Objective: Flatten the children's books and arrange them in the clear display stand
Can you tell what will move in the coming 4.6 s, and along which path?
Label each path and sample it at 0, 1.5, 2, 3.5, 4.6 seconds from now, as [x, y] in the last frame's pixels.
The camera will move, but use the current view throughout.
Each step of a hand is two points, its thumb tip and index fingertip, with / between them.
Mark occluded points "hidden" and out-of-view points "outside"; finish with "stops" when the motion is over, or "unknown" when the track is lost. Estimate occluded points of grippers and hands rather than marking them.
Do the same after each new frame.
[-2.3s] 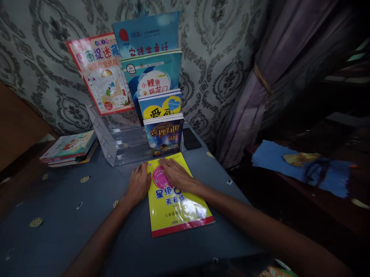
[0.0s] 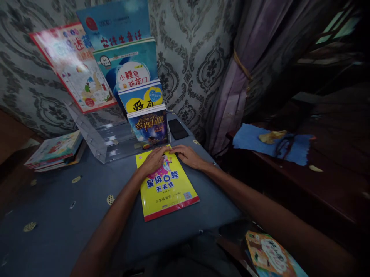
left hand: [161, 158]/[171, 151] [167, 160]/[175, 155] [166, 160]/[175, 155] [173, 219]/[194, 207] [184, 225]/[196, 207]
right hand: [179, 154]/[168, 154] [182, 168]/[169, 166] [192, 192]/[178, 189] [208, 212]/[192, 206] [207, 212]/[191, 207]

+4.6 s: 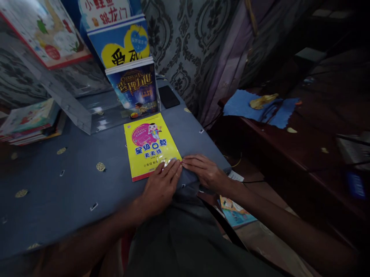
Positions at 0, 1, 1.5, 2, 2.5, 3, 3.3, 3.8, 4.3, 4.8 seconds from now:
yellow math workbook: [150, 144] [147, 144] [149, 143] [149, 144] [154, 145] [155, 147] [155, 149] [155, 150] [153, 150] [142, 145]
left hand: [170, 181]/[182, 167] [136, 202]/[143, 177] [134, 192]/[144, 178] [126, 165]/[137, 153] [127, 133]/[131, 128] [128, 133]/[130, 127] [127, 132]/[128, 124] [135, 131]/[135, 128] [132, 126]/[134, 122] [117, 122]/[122, 121]
right hand: [191, 169]/[177, 167] [191, 170]/[176, 167] [163, 187]/[148, 180] [160, 182]/[148, 180] [151, 148]/[142, 141] [155, 122]/[155, 115] [155, 122]/[154, 115] [155, 124]/[156, 116] [154, 119]/[155, 111] [147, 120]/[141, 125]

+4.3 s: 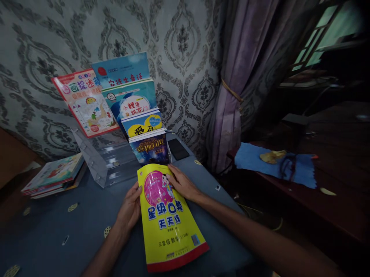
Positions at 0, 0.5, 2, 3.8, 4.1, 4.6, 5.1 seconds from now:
yellow math workbook: [166, 213] [155, 207] [2, 98] [80, 106] [79, 105] [77, 106] [76, 106]
left hand: [146, 186]/[147, 178] [132, 180]/[135, 178] outside unknown
right hand: [166, 174]/[166, 165] [160, 181]/[154, 183] [38, 86]/[39, 80] [86, 67]/[91, 72] [88, 70]/[90, 75] [86, 71]/[88, 75] [87, 78]/[88, 77]

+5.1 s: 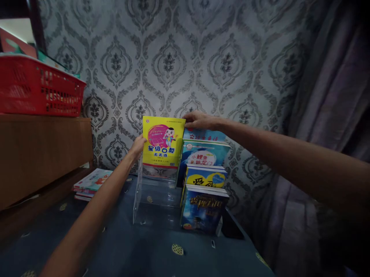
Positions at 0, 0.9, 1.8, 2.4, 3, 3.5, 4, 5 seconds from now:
left hand: [150, 140]/[151, 135] [152, 135]/[152, 135] [152, 136]/[151, 138] [150, 136]/[149, 139] [138, 139]/[138, 144] [114, 198]/[115, 200] [144, 145]/[147, 138] [174, 118]/[177, 120]
right hand: [181, 129]/[181, 128] [184, 125]/[181, 127] [184, 124]/[181, 126] [184, 118]/[182, 122] [188, 115]/[184, 114] [172, 253]/[155, 255] [185, 186]/[172, 180] [191, 125]/[185, 123]

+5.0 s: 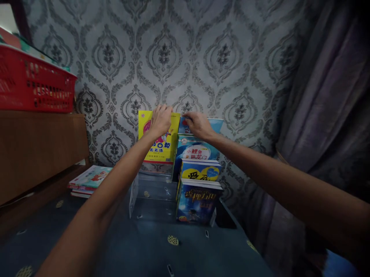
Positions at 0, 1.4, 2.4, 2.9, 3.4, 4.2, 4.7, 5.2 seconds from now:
left hand: [168, 112]/[171, 114] [169, 114]/[174, 113] [154, 127]/[150, 105] [147, 135]/[146, 135] [147, 141]/[147, 136] [146, 143]/[144, 137] unknown
right hand: [186, 119]/[179, 118] [183, 119]/[178, 116] [178, 120]/[176, 114] [176, 121]/[175, 120] [177, 120]/[174, 118] [179, 120]/[175, 119] [182, 122]/[177, 121] [182, 122]/[176, 119]

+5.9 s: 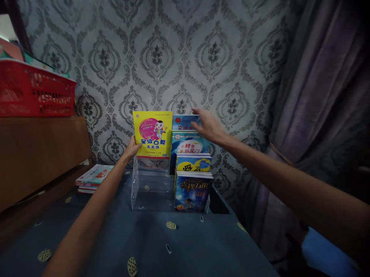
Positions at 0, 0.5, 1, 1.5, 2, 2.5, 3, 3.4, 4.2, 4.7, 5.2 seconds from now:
white and green Journey to the West book: [96, 175] [96, 175] [103, 175] [104, 176] [104, 179] [103, 187] [90, 222] [92, 221] [116, 255] outside [211, 273]
left hand: [142, 145]/[139, 136] [125, 182]/[126, 175] [114, 185]/[110, 179] [113, 185]/[108, 183] [107, 191]/[106, 186] [98, 206]/[102, 198] [88, 241]/[88, 232] [78, 215]/[70, 213] [97, 242]/[97, 226] [142, 254]/[145, 232] [178, 239]/[181, 225]
right hand: [191, 123]/[188, 110] [177, 230]/[164, 226] [173, 246]/[164, 247] [173, 248]/[165, 250] [174, 249]/[166, 251] [174, 251]/[165, 254] [173, 251]/[165, 253] [174, 252]/[165, 254] [174, 251]/[164, 252] [179, 247]/[170, 244] [184, 247]/[175, 239]

